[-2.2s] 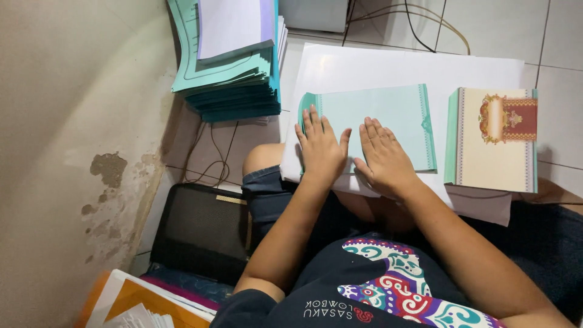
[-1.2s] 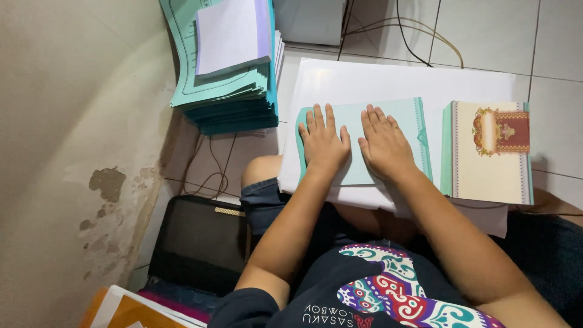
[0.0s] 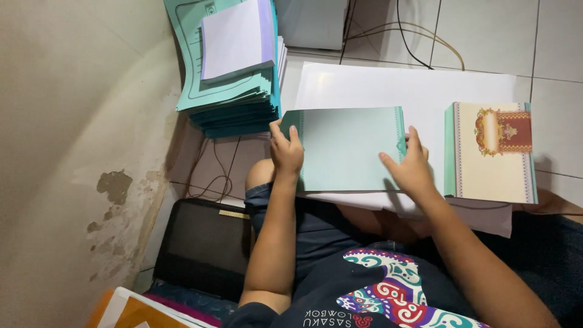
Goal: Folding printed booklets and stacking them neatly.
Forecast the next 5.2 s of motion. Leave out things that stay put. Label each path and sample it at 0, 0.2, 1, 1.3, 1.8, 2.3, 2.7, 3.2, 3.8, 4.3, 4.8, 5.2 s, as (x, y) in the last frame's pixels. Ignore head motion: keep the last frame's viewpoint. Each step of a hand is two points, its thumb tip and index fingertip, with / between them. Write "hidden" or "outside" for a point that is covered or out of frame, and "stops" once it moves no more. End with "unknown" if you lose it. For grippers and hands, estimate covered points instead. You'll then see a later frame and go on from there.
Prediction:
stack of unfolded mint-green cards: (346, 149) (352, 148) (358, 147) (356, 147) (356, 147) (356, 147) (356, 147) (356, 147) (356, 147) (356, 147) hidden hidden
cream and mint ornate folding card: (494, 152) (494, 152) (494, 152) (494, 152) (494, 152) (494, 152) (479, 154) (460, 134) (374, 139) (344, 146) (356, 132) (357, 136)
left hand: (292, 127)/(287, 122) (284, 132)/(286, 129) (307, 136)/(301, 135) (315, 142)/(293, 117) (338, 147)/(322, 124) (343, 147)/(313, 124) (342, 145)/(315, 123) (339, 144)/(334, 127) (341, 150)/(344, 138) (312, 140)/(326, 132) (323, 148)/(307, 143) (324, 152)/(308, 141)
right hand: (382, 156)/(411, 131) (409, 146)/(410, 131) (373, 156)/(391, 121) (347, 163)/(353, 136) (343, 137)/(351, 112) (370, 173)/(377, 158) (430, 156)/(456, 153) (477, 133)/(475, 138) (400, 134)/(408, 128) (349, 179)/(350, 178) (404, 146)/(413, 142) (404, 150)/(414, 134)

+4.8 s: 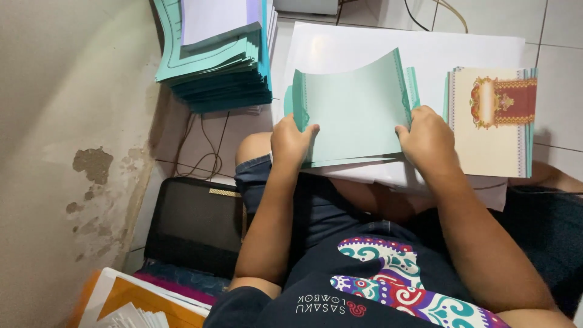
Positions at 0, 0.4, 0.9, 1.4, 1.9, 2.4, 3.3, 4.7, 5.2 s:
cream and mint ornate folding card: (352, 113) (353, 117) (351, 117) (358, 119) (356, 124) stops
cream and mint ornate folding card: (492, 122) (492, 122) (492, 122) (492, 122) (492, 122) (492, 122) (492, 122) (492, 122) (503, 138)
left hand: (317, 130)/(300, 124) (318, 134)/(301, 123) (319, 133)/(299, 122) (321, 137)/(298, 122) (337, 136)/(326, 116) (327, 112)/(319, 94) (323, 106)/(313, 89) (368, 134)/(331, 107) (361, 135)/(331, 109)
right hand: (402, 128)/(412, 123) (402, 132)/(413, 114) (401, 134)/(411, 112) (338, 139)/(351, 105) (340, 143)/(352, 109) (345, 124)/(353, 94) (343, 115)/(349, 87) (432, 125)/(458, 121) (450, 129)/(457, 132)

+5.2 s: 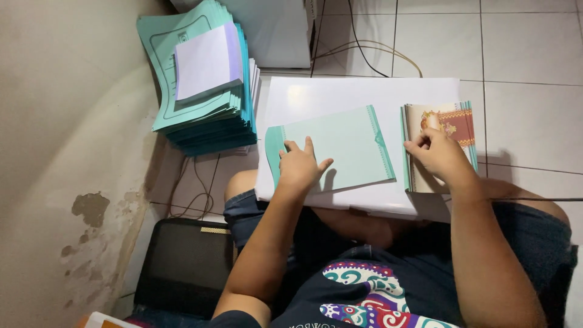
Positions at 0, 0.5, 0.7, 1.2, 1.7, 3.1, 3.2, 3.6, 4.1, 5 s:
cream and mint ornate folding card: (435, 148) (347, 152) (329, 166) (330, 136) (325, 152) stops
left hand: (333, 158)/(306, 138) (318, 164)/(327, 145) (300, 168)/(312, 159) (300, 154)/(270, 134) (293, 161)/(282, 159) (300, 160)/(298, 141) (318, 161)/(312, 143) (323, 160)/(303, 138) (320, 144)/(296, 128) (318, 145)/(297, 127)
right hand: (407, 148)/(414, 150) (379, 147)/(375, 151) (356, 148)/(363, 141) (368, 144)/(374, 133) (371, 153)/(378, 144) (321, 163)/(330, 136) (323, 161)/(329, 134) (322, 146)/(327, 122) (333, 158)/(327, 133) (330, 158)/(333, 134)

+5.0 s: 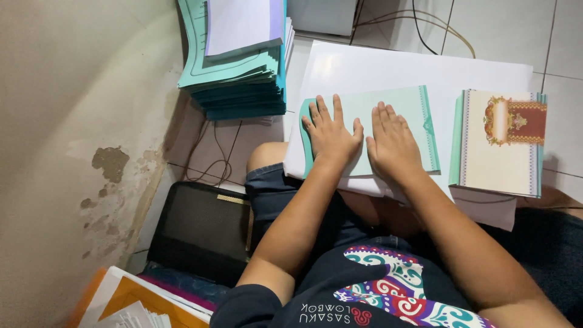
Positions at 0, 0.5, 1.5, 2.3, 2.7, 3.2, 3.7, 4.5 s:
cream and mint ornate folding card: (500, 142) (500, 142) (500, 142) (464, 124) (375, 135) (379, 118) (372, 124) (367, 131)
left hand: (358, 121)/(335, 98) (358, 121)/(335, 98) (340, 133)/(326, 111) (364, 140)/(373, 131) (355, 146)/(367, 148) (313, 119)/(317, 107) (333, 132)/(318, 120) (329, 140)/(314, 133)
right hand: (369, 138)/(376, 111) (362, 119)/(365, 94) (388, 136)/(392, 128) (497, 126)/(492, 146) (385, 139)/(406, 114) (414, 123)/(410, 133) (416, 124)/(429, 126) (414, 131)/(427, 128)

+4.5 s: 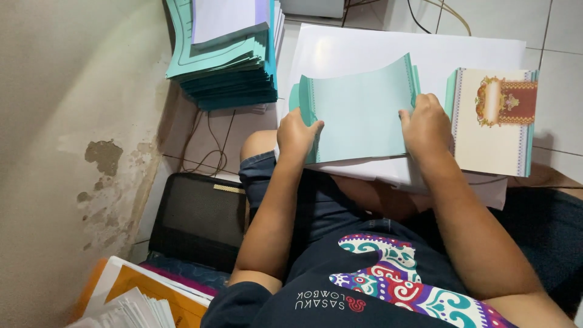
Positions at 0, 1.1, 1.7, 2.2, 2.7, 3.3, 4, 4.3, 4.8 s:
cream and mint ornate folding card: (493, 122) (493, 122) (493, 122) (493, 122) (493, 122) (493, 122) (501, 108) (388, 110) (369, 120)
left hand: (320, 125)/(305, 119) (335, 120)/(324, 98) (343, 107)/(315, 88) (341, 109)/(320, 88) (337, 111)/(314, 94) (329, 110)/(317, 93) (338, 118)/(337, 114) (350, 117)/(363, 103) (354, 138)/(339, 116)
right hand: (405, 113)/(417, 110) (346, 131)/(357, 101) (354, 134)/(360, 105) (350, 108)/(361, 81) (372, 114)/(409, 88) (379, 124)/(382, 105) (505, 97)/(503, 105) (417, 103)/(407, 103) (393, 106)/(399, 98)

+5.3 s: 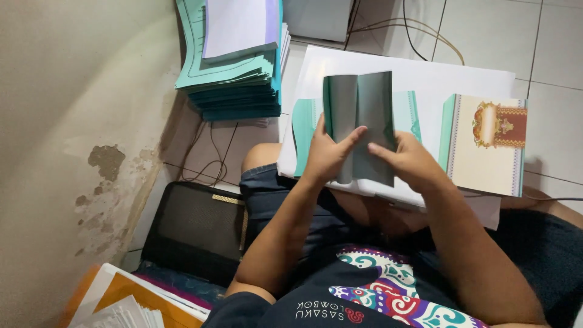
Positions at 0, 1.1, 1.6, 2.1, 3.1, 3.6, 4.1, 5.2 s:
left hand: (368, 132)/(345, 113) (326, 138)/(311, 129) (326, 139)/(312, 128) (327, 138)/(311, 126) (354, 130)/(339, 108) (342, 117)/(317, 101) (332, 116)/(312, 103) (343, 123)/(327, 102)
right hand: (371, 144)/(373, 146) (402, 138)/(415, 124) (403, 138)/(422, 121) (352, 143)/(363, 117) (358, 140)/(363, 113) (366, 140)/(370, 115) (366, 133)/(405, 105) (356, 124)/(359, 100)

